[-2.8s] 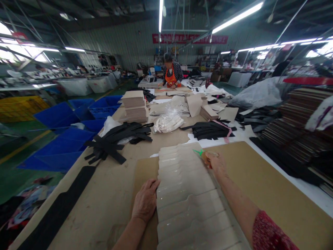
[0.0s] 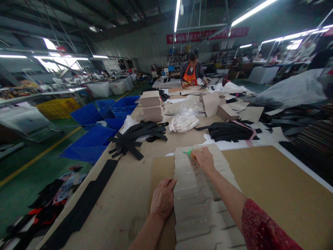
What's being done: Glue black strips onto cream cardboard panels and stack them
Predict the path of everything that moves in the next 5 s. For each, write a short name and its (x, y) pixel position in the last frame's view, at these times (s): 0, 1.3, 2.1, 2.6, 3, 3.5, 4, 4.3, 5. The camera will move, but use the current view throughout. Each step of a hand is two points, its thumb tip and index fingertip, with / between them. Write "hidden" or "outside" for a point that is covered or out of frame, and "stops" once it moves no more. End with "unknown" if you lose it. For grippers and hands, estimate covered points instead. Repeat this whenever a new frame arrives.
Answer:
amber glue bottle with green nozzle: (194, 156) (188, 153) (201, 150) (200, 149) (200, 146) (204, 145) (216, 146) (221, 146) (216, 146)
right hand: (194, 152)/(198, 150) (189, 150)/(193, 148) (202, 148)/(205, 146) (200, 145)/(204, 143) (201, 143)/(204, 139) (205, 142)/(208, 138) (218, 143)/(220, 139) (221, 142)/(225, 140) (216, 143)/(220, 141)

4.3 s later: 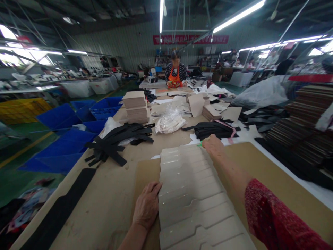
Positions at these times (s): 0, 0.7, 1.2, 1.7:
amber glue bottle with green nozzle: (206, 145) (201, 146) (193, 146) (192, 148)
right hand: (206, 142)/(209, 140) (201, 143)/(204, 141) (191, 144)/(196, 141) (191, 142)/(192, 143)

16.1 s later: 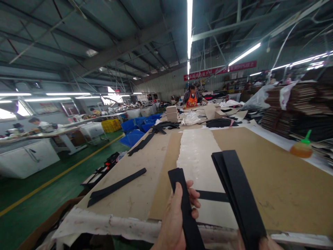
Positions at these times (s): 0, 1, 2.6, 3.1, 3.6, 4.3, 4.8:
bundle of black strips: (185, 207) (177, 233) (216, 236) (218, 229) (219, 223) (226, 223) (178, 208)
single black strip: hidden hidden outside (254, 223) (264, 232) (266, 249) (257, 215)
left hand: (180, 182)/(191, 183) (174, 206)/(195, 217) outside unknown

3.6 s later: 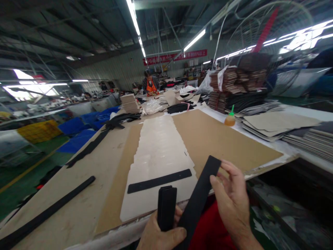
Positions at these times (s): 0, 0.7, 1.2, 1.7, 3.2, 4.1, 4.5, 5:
bundle of black strips: (166, 208) (166, 211) (111, 222) (120, 219) (110, 214) (115, 231) (118, 231) (84, 228)
single black strip: (199, 200) (194, 220) (195, 187) (190, 179) (150, 211) (177, 181) (176, 179) (224, 156)
left hand: (189, 231)/(183, 219) (187, 245)/(185, 221) (132, 225)/(131, 228) (110, 231)/(127, 212) (128, 204)/(134, 212) (129, 209)/(138, 209) (137, 208)/(138, 214) (98, 223)/(103, 218)
right hand: (212, 177)/(218, 165) outside/(174, 216) (198, 190)/(204, 206) (189, 179)/(189, 186) (144, 219)/(139, 227) (186, 175)/(190, 174) (183, 174)/(188, 174) (220, 156)/(220, 155)

